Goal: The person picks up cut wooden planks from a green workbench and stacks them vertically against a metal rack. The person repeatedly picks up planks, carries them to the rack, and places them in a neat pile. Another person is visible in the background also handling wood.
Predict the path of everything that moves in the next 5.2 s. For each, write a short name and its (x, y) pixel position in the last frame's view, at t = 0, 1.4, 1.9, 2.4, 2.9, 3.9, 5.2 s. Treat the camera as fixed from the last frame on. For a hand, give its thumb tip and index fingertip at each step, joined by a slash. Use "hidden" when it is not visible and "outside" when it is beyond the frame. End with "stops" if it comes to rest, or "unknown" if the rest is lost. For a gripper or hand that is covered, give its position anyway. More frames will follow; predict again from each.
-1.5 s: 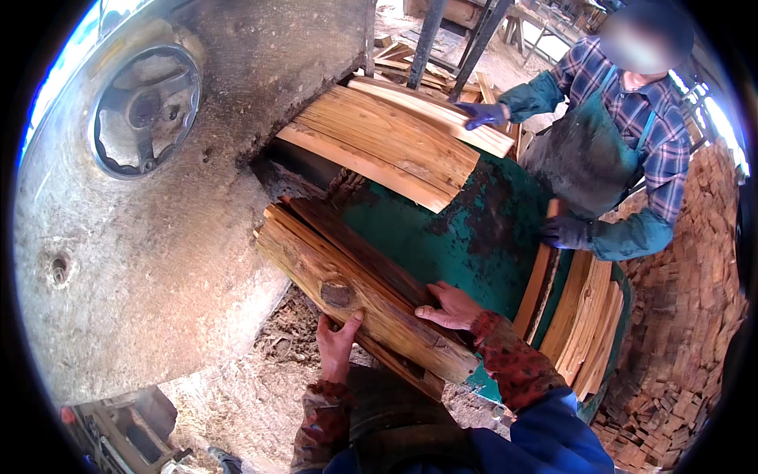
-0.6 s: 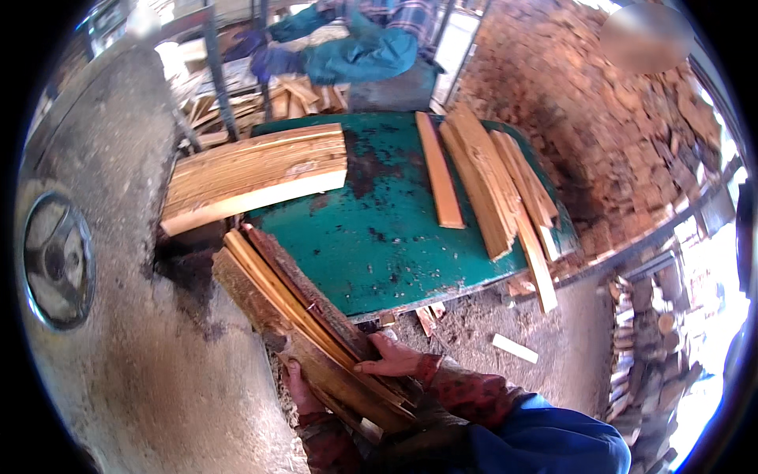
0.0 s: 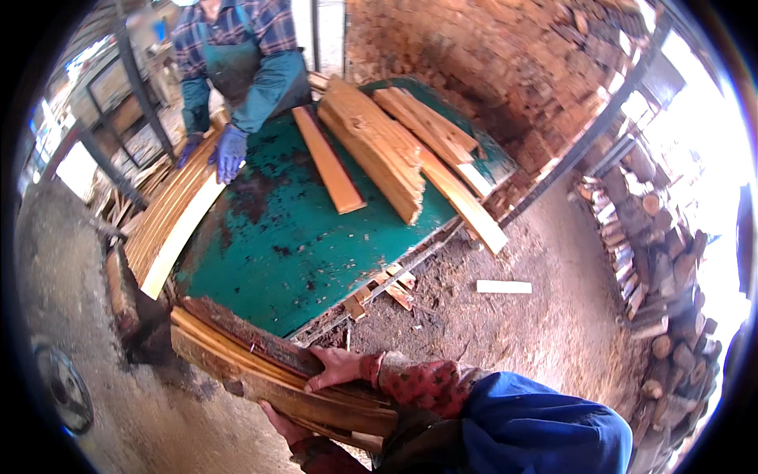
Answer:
bundle of bark-covered wood slabs: (282, 373) (568, 289) (596, 273) (613, 268) (633, 272) (649, 287) (637, 303)
left hand: (259, 403)/(277, 378) (540, 327)/(531, 308) (591, 271)/(586, 277) (612, 256)/(606, 265) (639, 260)/(632, 269) (653, 277)/(646, 285) (636, 303)/(630, 298)
right hand: (308, 390)/(307, 353) (570, 363)/(577, 333) (603, 313)/(603, 306) (622, 286)/(621, 296) (641, 284)/(634, 295) (654, 293)/(648, 302) (633, 308)/(636, 313)

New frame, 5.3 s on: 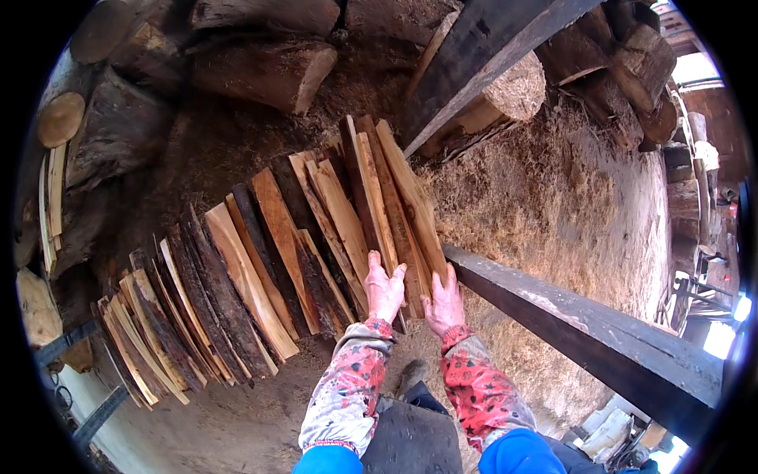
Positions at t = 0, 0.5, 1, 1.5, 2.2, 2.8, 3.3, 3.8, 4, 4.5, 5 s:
left hand: (402, 264)/(373, 249) (403, 290)/(375, 280) (398, 306)/(378, 293) (362, 390)/(348, 379) (315, 427)/(303, 408) (359, 424)/(348, 413) outside/(399, 467) outside outside outside outside
right hand: (427, 298)/(439, 271) (435, 295)/(446, 268) (445, 354)/(462, 337) (417, 406)/(426, 394) (434, 460)/(436, 455) outside outside outside outside outside outside

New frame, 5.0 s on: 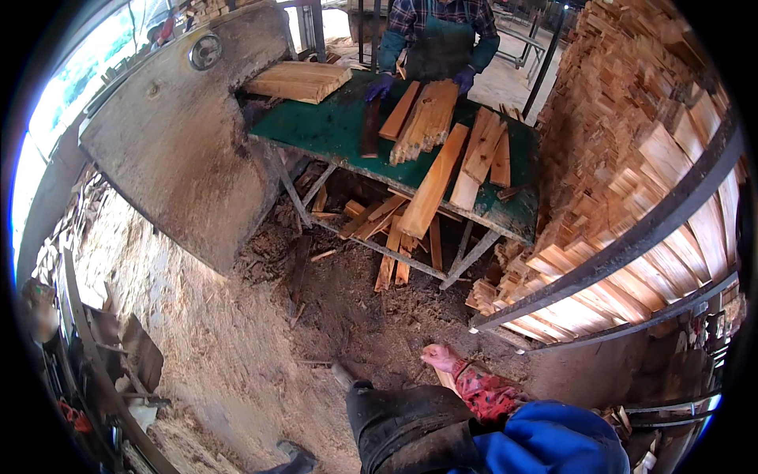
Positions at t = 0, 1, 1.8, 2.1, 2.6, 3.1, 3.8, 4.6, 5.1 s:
narrow plank with dark bark side: (371, 127) (371, 127) (375, 129) (385, 146) (315, 129) (291, 144) (292, 148) stops
thin yellowish plank: hidden (291, 82) (291, 82) (291, 82) (291, 82) (291, 82) (322, 98) (293, 101) (296, 135)
left hand: (358, 452)/(359, 454) (273, 323)/(278, 328) (271, 262)/(275, 268) (252, 236)/(256, 241) (283, 159)/(289, 163) (292, 156)/(294, 158) (279, 145)/(282, 151) stops
right hand: (419, 359)/(424, 353) (343, 171)/(350, 161) (373, 162)/(392, 149) (381, 175)/(399, 175) (325, 173)/(332, 164) (305, 167)/(313, 159) (362, 152)/(372, 148) (330, 157)/(332, 154) (302, 163)/(307, 148)

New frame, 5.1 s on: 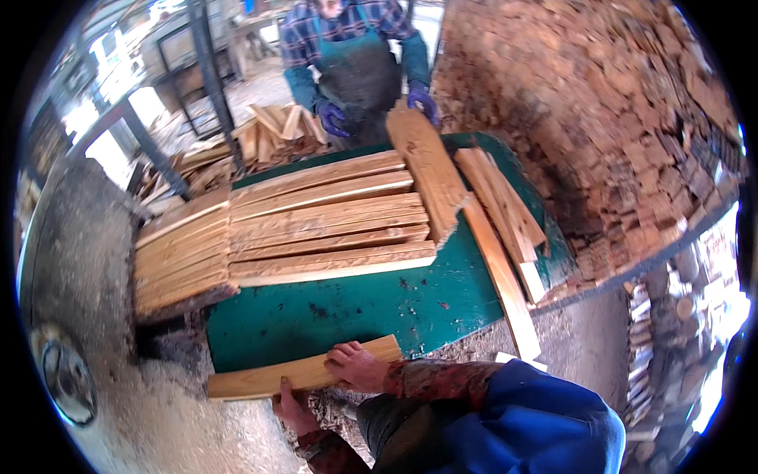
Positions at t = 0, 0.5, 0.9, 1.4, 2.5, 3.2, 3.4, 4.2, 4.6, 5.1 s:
thin yellowish plank: (306, 370) (308, 370) (302, 372) (316, 372) (306, 374) (270, 399) (268, 392) (271, 388) (261, 389) hidden
pair of light wooden offcut planks: (506, 204) (506, 204) (506, 204) (525, 210) (475, 203) (265, 358) (269, 360) (255, 360) (246, 361) (259, 351)
smooth orange plank with bark back: (187, 305) (187, 305) (187, 305) (187, 305) (187, 305) (187, 305) (187, 305) (298, 338) (299, 327) (297, 350)
left hand: (279, 379)/(282, 377) (279, 378)/(281, 375) (293, 392)/(279, 381) (279, 388)/(274, 383) (283, 386)/(283, 383) (271, 386)/(277, 384) (276, 382)/(281, 382) (271, 388)/(282, 380) (262, 391)/(279, 378) (273, 382)/(281, 378)
right hand: (342, 385)/(328, 366) (349, 385)/(342, 367) (510, 273)/(527, 259) (552, 258)/(560, 255) (507, 339)/(510, 297) (359, 370)/(338, 351) (340, 352)/(324, 338) (325, 359)/(317, 351) (321, 359)/(320, 359) (329, 384)/(299, 362)

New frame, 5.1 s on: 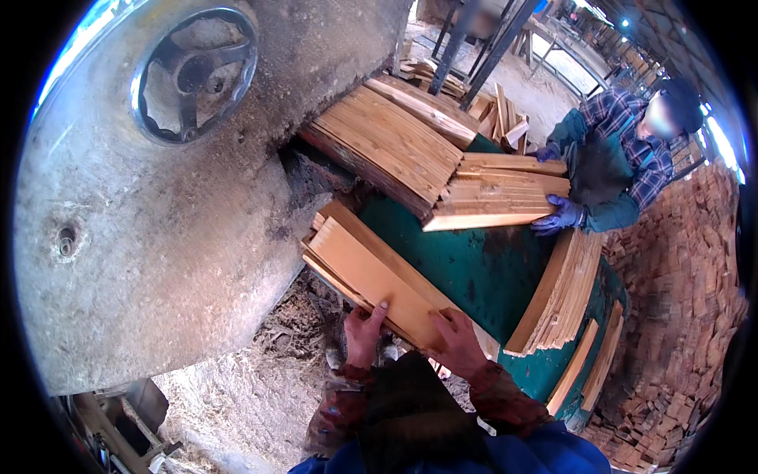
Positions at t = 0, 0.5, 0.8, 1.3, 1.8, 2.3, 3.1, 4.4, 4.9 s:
pair of light wooden offcut planks: (403, 270) (395, 261) (393, 260) (392, 259) (392, 266) (385, 262) stops
smooth orange plank with bark back: (388, 287) (385, 287) (383, 283) (389, 290) (401, 297) (392, 288) (385, 289) (393, 291) (382, 288)
brown-grained slab with reddish bark: (364, 173) (364, 173) (370, 177) (365, 180) (423, 241) (442, 263) (433, 264) (448, 270) (411, 247)
right hand: (428, 348)/(433, 314) (428, 239)/(447, 224) (430, 252)/(444, 237) (409, 246)/(416, 238) (454, 326)/(456, 302) (407, 327)/(426, 285) (401, 315)/(422, 272) (396, 312)/(418, 273) (409, 312)/(425, 274)

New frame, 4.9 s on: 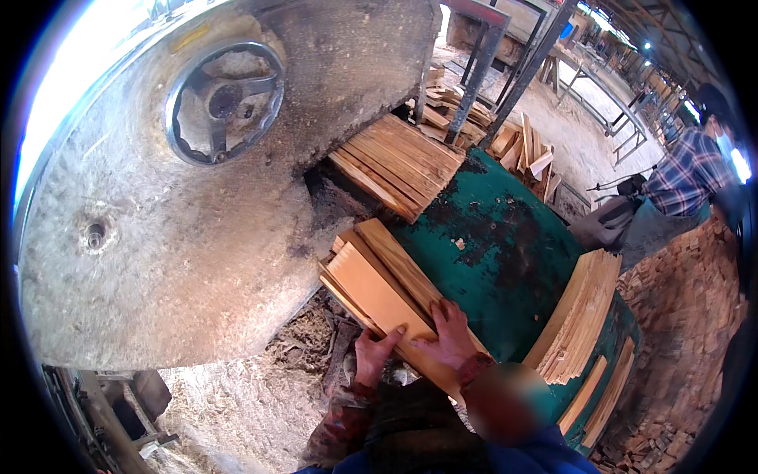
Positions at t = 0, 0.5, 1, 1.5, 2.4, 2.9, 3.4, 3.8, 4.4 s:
pair of light wooden offcut planks: (393, 287) (398, 283) (399, 286) (407, 297) (398, 291) (404, 307) (408, 306) hidden hidden
smooth orange plank with bark back: (391, 314) (402, 317) (405, 319) (404, 324) (404, 330) (402, 332) (407, 329) (393, 319) (369, 296)
brown-grained slab with reddish bark: (415, 280) (416, 273) (417, 279) (426, 293) (427, 300) (428, 304) (430, 301) (402, 271) (363, 251)
thick bark-edged slab: (372, 188) (372, 188) (375, 197) (410, 239) (413, 252) (579, 103) (483, 44) hidden hidden
right hand: (417, 339)/(436, 303) (414, 238)/(420, 211) (425, 241)/(431, 226) (471, 280)/(474, 283) (458, 331)/(463, 305) (612, 271)/(611, 236) (507, 223)/(509, 212) (386, 253)/(389, 235) (354, 203)/(383, 184)

